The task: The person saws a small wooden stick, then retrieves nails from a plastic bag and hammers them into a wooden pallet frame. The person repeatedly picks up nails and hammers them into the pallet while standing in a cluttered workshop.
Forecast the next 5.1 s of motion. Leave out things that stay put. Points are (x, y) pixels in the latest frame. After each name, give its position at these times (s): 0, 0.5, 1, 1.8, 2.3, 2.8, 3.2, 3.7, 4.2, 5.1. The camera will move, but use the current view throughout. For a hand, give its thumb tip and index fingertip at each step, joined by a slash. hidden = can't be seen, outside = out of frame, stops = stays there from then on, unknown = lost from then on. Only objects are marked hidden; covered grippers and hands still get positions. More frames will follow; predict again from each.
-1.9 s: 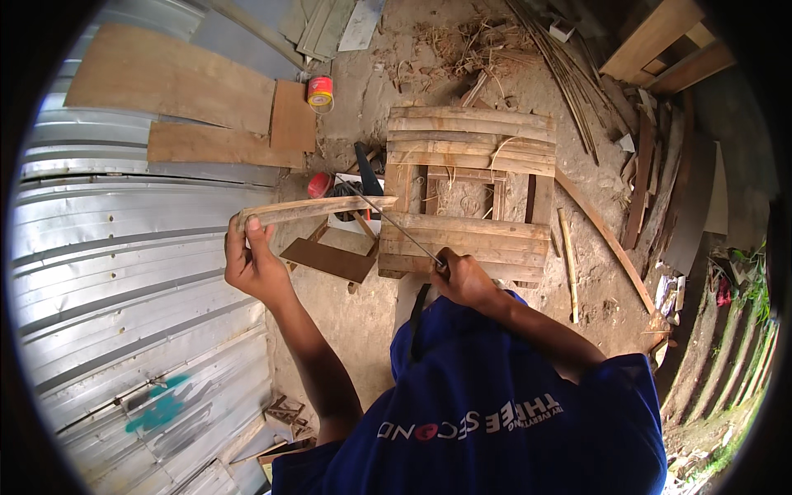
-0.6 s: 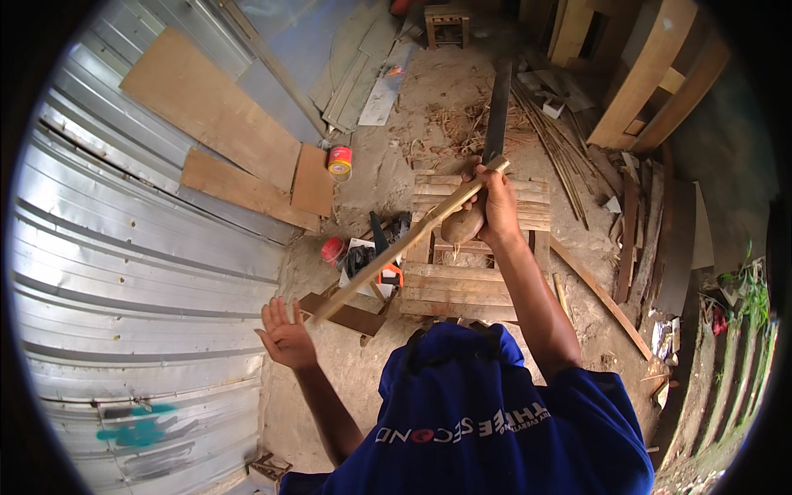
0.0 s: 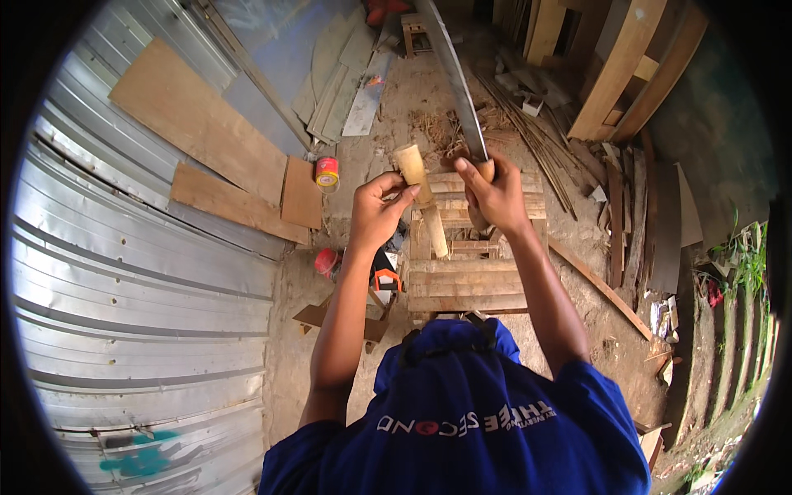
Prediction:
flat bamboo slat: (424, 202) (403, 192) (405, 199) (390, 218) (384, 219) (384, 214) (382, 210) (377, 220) (375, 218) (383, 218)
machete with wooden handle: (467, 114) (458, 200) (421, 213) (415, 230) (409, 253) (421, 261) (440, 269) (395, 225) (404, 246) (408, 246)
left hand: (418, 190)/(417, 186) (394, 174)/(392, 177) (391, 183)/(389, 185) (362, 214)/(364, 209) (346, 216)/(350, 214) (345, 206)/(351, 209) (344, 199)/(347, 198) (335, 218)/(335, 211) (334, 214)/(336, 209) (341, 207)/(345, 203)
right hand: (456, 165)/(458, 158) (463, 253)/(460, 246) (431, 266)/(433, 263) (426, 274)/(434, 268) (431, 292)/(436, 286) (439, 299)/(447, 293) (443, 304)/(453, 303) (409, 275)/(416, 267) (425, 287)/(430, 279) (424, 287)/(428, 281)

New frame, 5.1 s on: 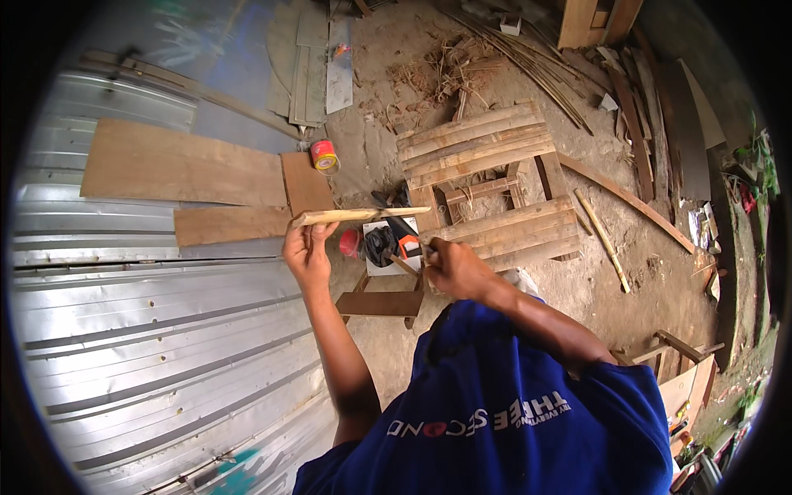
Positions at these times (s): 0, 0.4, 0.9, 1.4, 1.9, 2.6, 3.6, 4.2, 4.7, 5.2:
flat bamboo slat: (364, 214) (368, 231) (361, 236) (360, 230) (367, 223) (364, 216) (354, 221) (355, 221) (360, 234) (360, 236)
machete with wooden handle: (406, 228) (407, 229) (422, 239) (429, 245) (439, 233) (394, 234) (446, 229) (427, 236) (435, 241) (456, 253)
left hand: (315, 221)/(319, 213) (333, 241)/(335, 236) (316, 252)/(319, 243) (314, 243)/(318, 235) (329, 229)/(332, 222) (321, 226)/(324, 217) (305, 235)/(314, 227) (302, 235)/(310, 222) (315, 256)/(319, 242) (319, 256)/(324, 243)
right hand: (435, 268)/(438, 258) (424, 266)/(427, 254) (438, 272)/(440, 258) (459, 269)/(463, 260) (468, 266)/(473, 260) (420, 261)/(423, 252) (464, 259)/(467, 252) (448, 273)/(449, 264) (453, 273)/(457, 263) (473, 275)/(480, 265)

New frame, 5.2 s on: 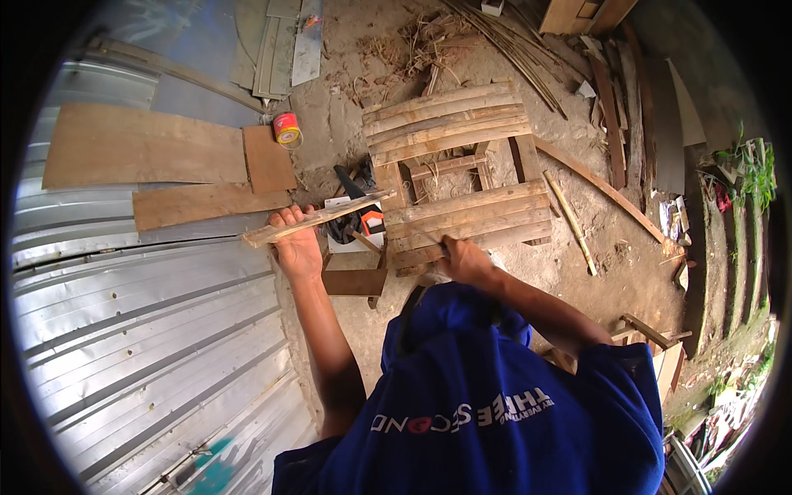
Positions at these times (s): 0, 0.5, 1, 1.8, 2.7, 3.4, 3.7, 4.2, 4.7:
flat bamboo slat: (321, 217) (312, 218) (355, 221) (350, 205) (320, 182) (351, 224) (358, 235) (369, 249) (377, 254)
machete with wooden handle: (422, 233) (431, 218) (425, 129) (464, 110) (437, 155) (373, 235) (363, 248) (374, 257) (383, 256)
left hand: (276, 241)/(282, 225) (250, 246)/(264, 229) (276, 282)/(302, 288) (308, 175)/(334, 177) (239, 203)/(271, 168) (314, 265)/(307, 244) (330, 284)/(323, 270) (356, 304)/(362, 298) (374, 320)/(380, 308)
right hand: (440, 256)/(447, 246) (454, 251)/(459, 242) (390, 163)/(397, 179) (450, 183)/(442, 170) (451, 210)/(446, 209) (417, 263)/(422, 246) (419, 277)/(423, 257) (411, 281)/(414, 264) (429, 283)/(429, 270)

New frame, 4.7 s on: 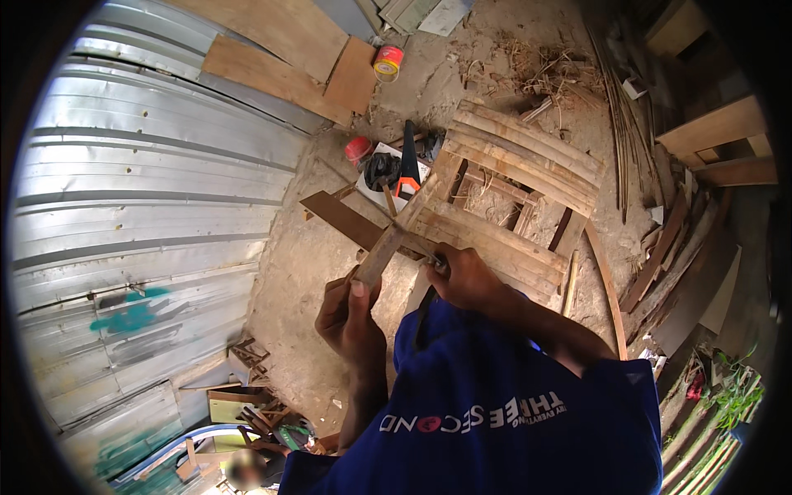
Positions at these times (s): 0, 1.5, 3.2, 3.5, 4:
flat bamboo slat: (396, 231) (384, 231) (367, 245) (364, 235) (367, 230)
machete with wooden handle: (398, 233) (400, 249) (432, 218) (414, 235) (438, 213)
left hand: (356, 284)/(368, 275) (337, 282)/(348, 276) (321, 280)/(328, 277) (313, 268)/(322, 267) (317, 265)/(325, 264)
right hand: (420, 280)/(428, 269) (432, 297)/(437, 289) (447, 250)/(458, 243) (443, 251)/(450, 242) (451, 245)/(463, 235)

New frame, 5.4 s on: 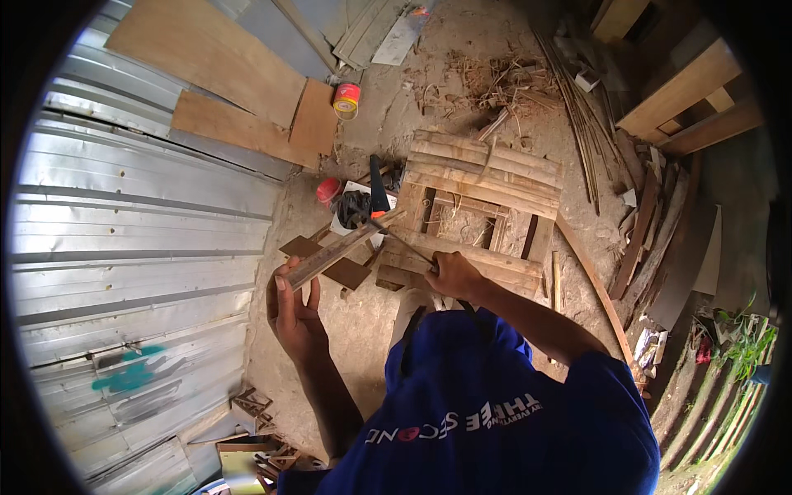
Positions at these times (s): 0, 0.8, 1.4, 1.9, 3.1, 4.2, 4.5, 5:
flat bamboo slat: (343, 246) (342, 249) (342, 253) (339, 242) (389, 190) (325, 219) (323, 234) (334, 232)
machete with wooden handle: (411, 249) (414, 242) (413, 245) (427, 236) (467, 125) (379, 205) (333, 197) (332, 208)
left hand: (275, 281)/(285, 262) (276, 288)/(285, 275) (290, 279)/(296, 267) (269, 271)/(277, 256) (348, 232)/(343, 200) (266, 185)/(280, 173) (265, 216)/(286, 228) (263, 223)/(280, 245)
right hand: (430, 272)/(439, 268) (423, 268)/(433, 261) (430, 267)/(440, 263) (441, 263)/(450, 263) (372, 214)/(385, 211) (384, 255)/(388, 270) (352, 246)/(362, 257) (353, 251)/(367, 268)

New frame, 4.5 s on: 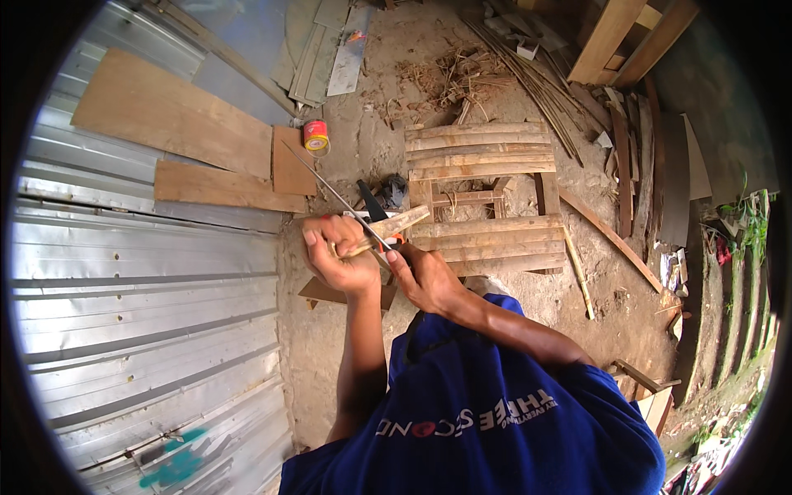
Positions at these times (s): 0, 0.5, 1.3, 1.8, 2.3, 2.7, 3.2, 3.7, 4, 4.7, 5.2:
flat bamboo slat: (374, 233) (383, 228) (380, 227) (387, 219) (366, 223) (354, 245) (393, 239) (481, 209) (482, 214) (480, 215) (478, 185)
machete with wooden handle: (354, 214) (356, 224) (421, 244) (454, 237) (466, 161) (460, 149) (473, 150) stops
left hand: (307, 230)/(332, 239) (306, 238)/(328, 260) (302, 246)/(320, 268) (291, 234)/(315, 251) (288, 252)/(292, 242) (279, 296)/(282, 289) (298, 281)/(302, 274) (405, 217)/(400, 218) (402, 219)/(397, 221) (402, 221)/(395, 222) (411, 199)/(397, 193)
right hand: (395, 248)/(403, 260) (396, 254)/(410, 271) (440, 265)/(449, 259) (466, 257)/(463, 246) (485, 182)/(498, 170) (482, 160)/(485, 141) (475, 191)/(471, 192) (553, 196)/(556, 185) (550, 205)/(555, 195) (550, 209)/(552, 205) (543, 183)/(547, 175)

